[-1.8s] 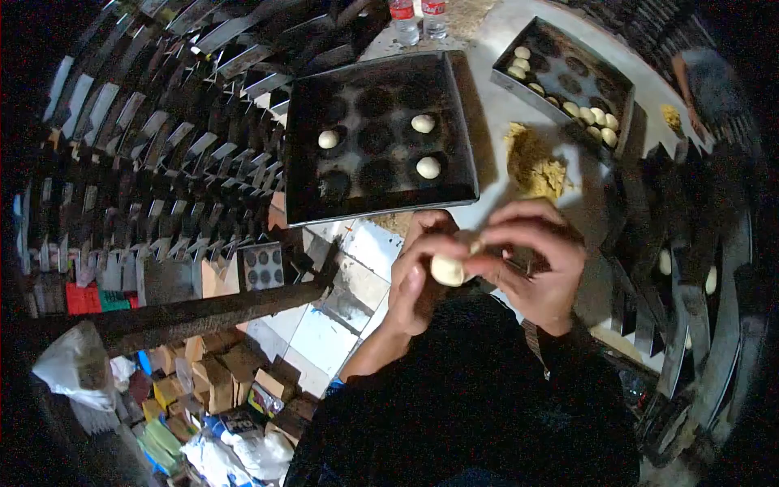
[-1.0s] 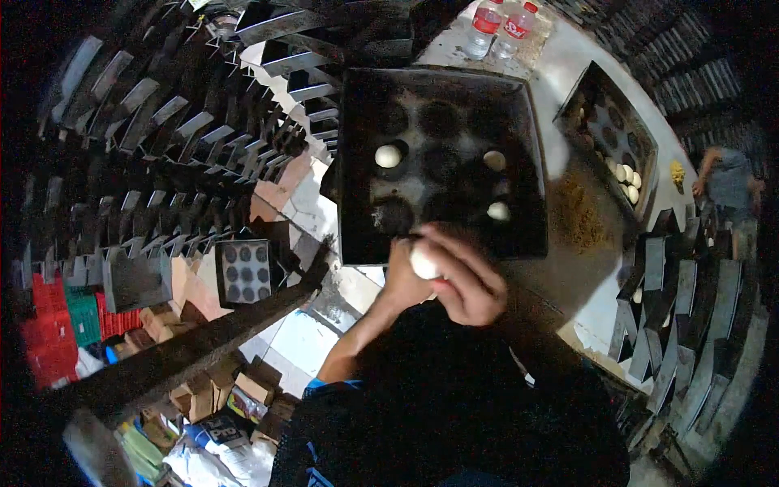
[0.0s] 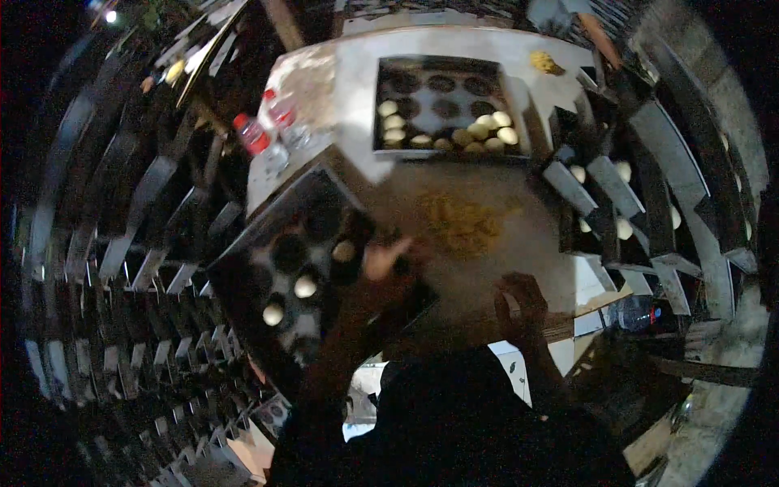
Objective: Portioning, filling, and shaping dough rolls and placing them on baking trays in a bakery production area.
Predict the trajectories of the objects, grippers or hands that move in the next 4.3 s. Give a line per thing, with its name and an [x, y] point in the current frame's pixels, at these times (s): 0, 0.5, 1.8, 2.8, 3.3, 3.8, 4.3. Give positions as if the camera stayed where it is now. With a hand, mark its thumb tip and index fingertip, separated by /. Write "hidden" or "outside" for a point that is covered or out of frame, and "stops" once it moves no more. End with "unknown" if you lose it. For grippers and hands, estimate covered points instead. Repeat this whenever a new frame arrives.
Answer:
pale dough ball: [421, 142] [444, 139] [429, 355] [447, 264] [375, 436] [370, 443] [456, 351]
left hand: [402, 261]/[404, 240] [417, 147]/[405, 141] [405, 351]/[422, 337] [444, 265]/[447, 253] [388, 452]/[374, 411] [383, 450]/[362, 421] [504, 358]/[434, 309]
right hand: [497, 295]/[497, 282] [540, 282]/[539, 269] [454, 280]/[451, 275] [473, 263]/[466, 258] [398, 425]/[392, 409] [389, 446]/[382, 434] [477, 357]/[478, 339]

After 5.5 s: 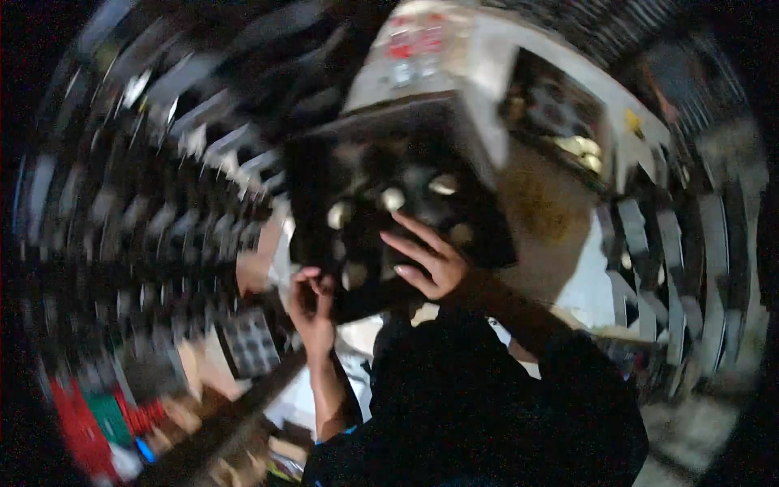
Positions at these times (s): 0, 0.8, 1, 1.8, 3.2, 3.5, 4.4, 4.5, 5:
pale dough ball: hidden [553, 149] [544, 170] [463, 320] [509, 268] [522, 271] [570, 283] [570, 283] [441, 199]
left hand: [334, 282]/[323, 274] [564, 177]/[558, 169] [554, 231]/[552, 204] [471, 322]/[477, 324] [517, 299]/[496, 259] [453, 393]/[449, 351] [591, 298]/[558, 249] [599, 292]/[577, 236] [437, 251]/[430, 240]
right hand: [409, 271]/[392, 240] [580, 275]/[577, 268] [576, 256]/[571, 242] [485, 300]/[471, 291] [514, 289]/[524, 270] [462, 373]/[460, 359] [572, 307]/[585, 287] [572, 297]/[586, 275] [430, 266]/[423, 250]

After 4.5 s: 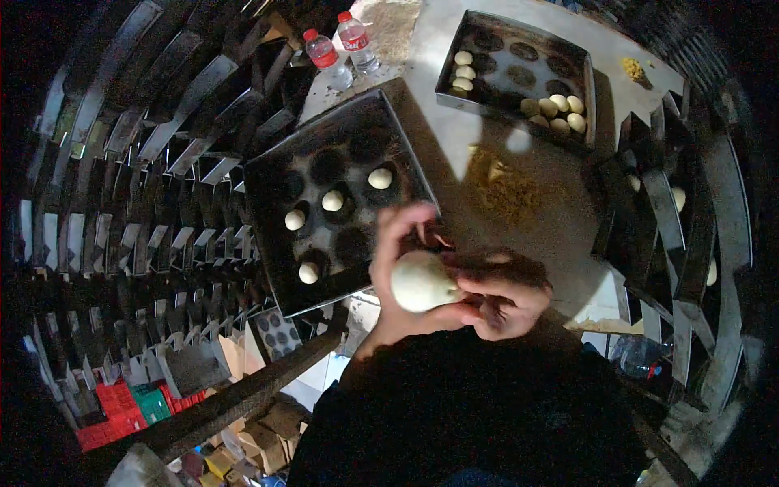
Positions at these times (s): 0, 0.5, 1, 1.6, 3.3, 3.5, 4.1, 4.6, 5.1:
pale dough ball: [421, 281] [356, 196] [331, 165] [321, 163] stops
pale dough ball: [434, 101] [434, 101] [434, 101] [434, 101] [412, 283] [426, 257] [452, 215] [418, 217] [351, 323]
left hand: [472, 295]/[434, 223] [367, 243]/[366, 233] [227, 285]/[220, 279] [445, 137]/[453, 124] [367, 320]/[384, 318] [391, 271]/[414, 258] [477, 199]/[495, 207] [421, 261]/[399, 224] [318, 368]/[311, 346]
right hand: [451, 298]/[455, 271] [334, 260]/[326, 245] [327, 188]/[323, 155] [524, 228]/[530, 214] [385, 284]/[379, 276] [513, 199]/[514, 195] [517, 197]/[515, 186] [424, 255]/[429, 237] [321, 367]/[316, 341]

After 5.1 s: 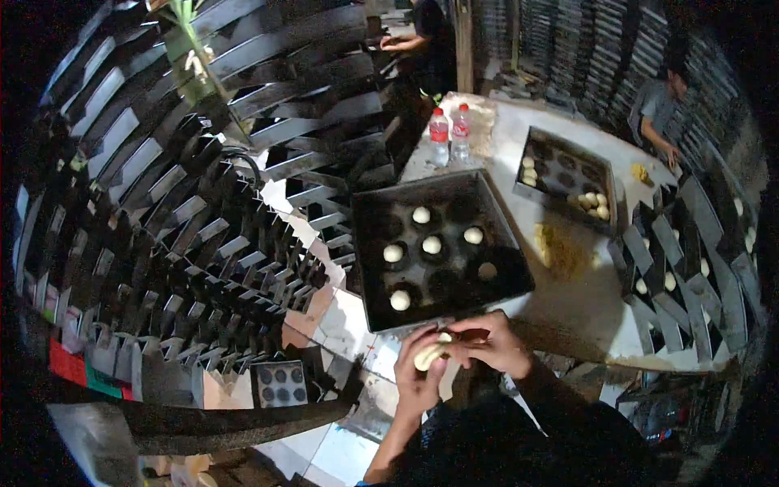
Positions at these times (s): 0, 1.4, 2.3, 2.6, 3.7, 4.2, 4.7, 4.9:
pale dough ball: [431, 352] hidden [451, 210] stops
pale dough ball: [528, 181] [528, 181] [528, 181] [532, 178] [468, 339] [541, 289] [562, 244] [555, 250]
left hand: [444, 355]/[438, 333] [466, 267]/[467, 266] [517, 219]/[522, 209] [528, 188]/[518, 185] [479, 338]/[479, 327] [531, 288]/[529, 290] [549, 244]/[545, 243] [550, 253]/[544, 259]
right hand: [451, 350]/[447, 327] [454, 259]/[448, 245] [553, 254]/[555, 241] [604, 307]/[605, 302] [469, 332]/[466, 323] [547, 264]/[544, 260] [554, 240]/[547, 242] [572, 249]/[555, 244]

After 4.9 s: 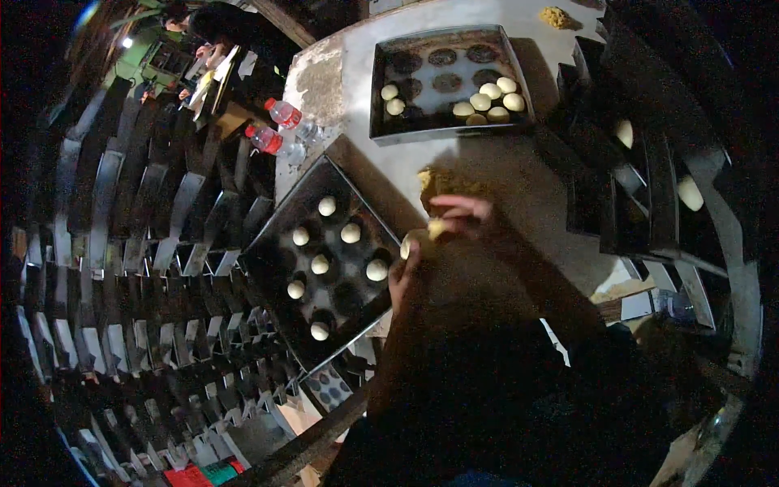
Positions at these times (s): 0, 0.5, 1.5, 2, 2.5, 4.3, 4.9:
pale dough ball: [416, 243] [371, 317] [578, 413] [616, 423] [496, 392] [339, 301] [339, 301]
pale dough ball: [463, 110] [463, 110] hidden hidden hidden [453, 113] [355, 377]
left hand: [415, 245]/[422, 242] [380, 341]/[354, 316] [580, 439]/[603, 412] [654, 411]/[662, 381] [514, 378]/[518, 382] [436, 106]/[438, 109] [363, 377]/[343, 361]
right hand: [449, 220]/[434, 210] [383, 334]/[384, 317] [612, 441]/[620, 435] [653, 452]/[665, 447] [493, 433]/[479, 430] [541, 259]/[530, 247] [360, 378]/[347, 358]

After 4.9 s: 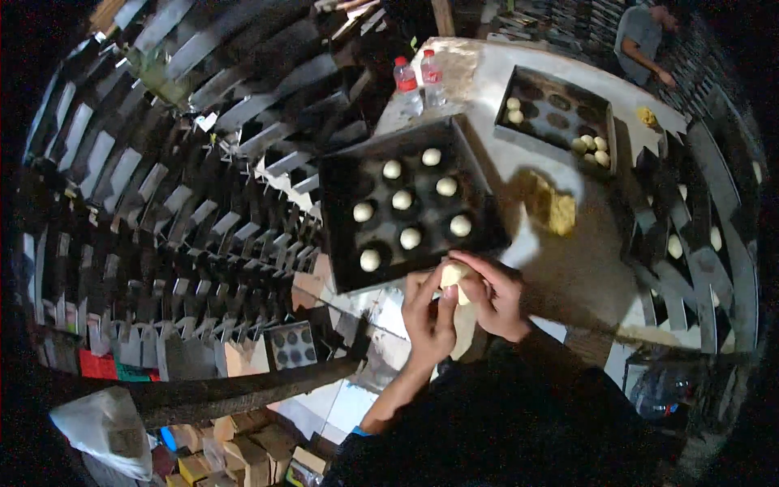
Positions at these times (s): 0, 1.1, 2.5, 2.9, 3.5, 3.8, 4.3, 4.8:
dark square baking tray: [407, 202] [407, 202] [407, 202] [407, 202] [407, 202] [407, 202] [407, 202] [389, 210]
pale dough ball: [402, 200] [402, 200] [402, 200] [402, 200] [402, 200] [402, 200] [394, 204] [387, 207]
pale dough ball: [370, 259] [370, 259] [370, 259] [370, 259] [370, 259] [370, 259] [370, 259] [363, 276]
pale dough ball: [392, 169] [392, 169] [392, 169] [392, 169] [392, 169] [392, 169] [392, 169] [379, 181]
pale dough ball: [455, 281] [483, 217] [351, 351] [488, 303] [455, 239] [386, 240] [356, 189] [340, 193]
pale dough ball: [363, 212] [363, 212] [363, 212] [363, 212] [363, 212] [363, 212] [363, 212] [355, 230]
pale dough ball: [460, 225] [460, 225] [460, 225] [460, 225] [460, 225] [460, 225] [452, 224] [444, 223]
left hand: [452, 291]/[442, 264] [472, 227]/[476, 224] [380, 349]/[356, 327] [461, 299]/[498, 292] [500, 221]/[484, 220] [414, 234]/[408, 227] [279, 261]/[269, 259] [359, 329]/[357, 314]
right hand: [462, 283]/[456, 257] [534, 188]/[533, 181] [362, 365]/[357, 334] [502, 307]/[517, 266] [497, 251]/[492, 241] [381, 230]/[371, 216] [359, 202]/[353, 184] [492, 195]/[496, 174]

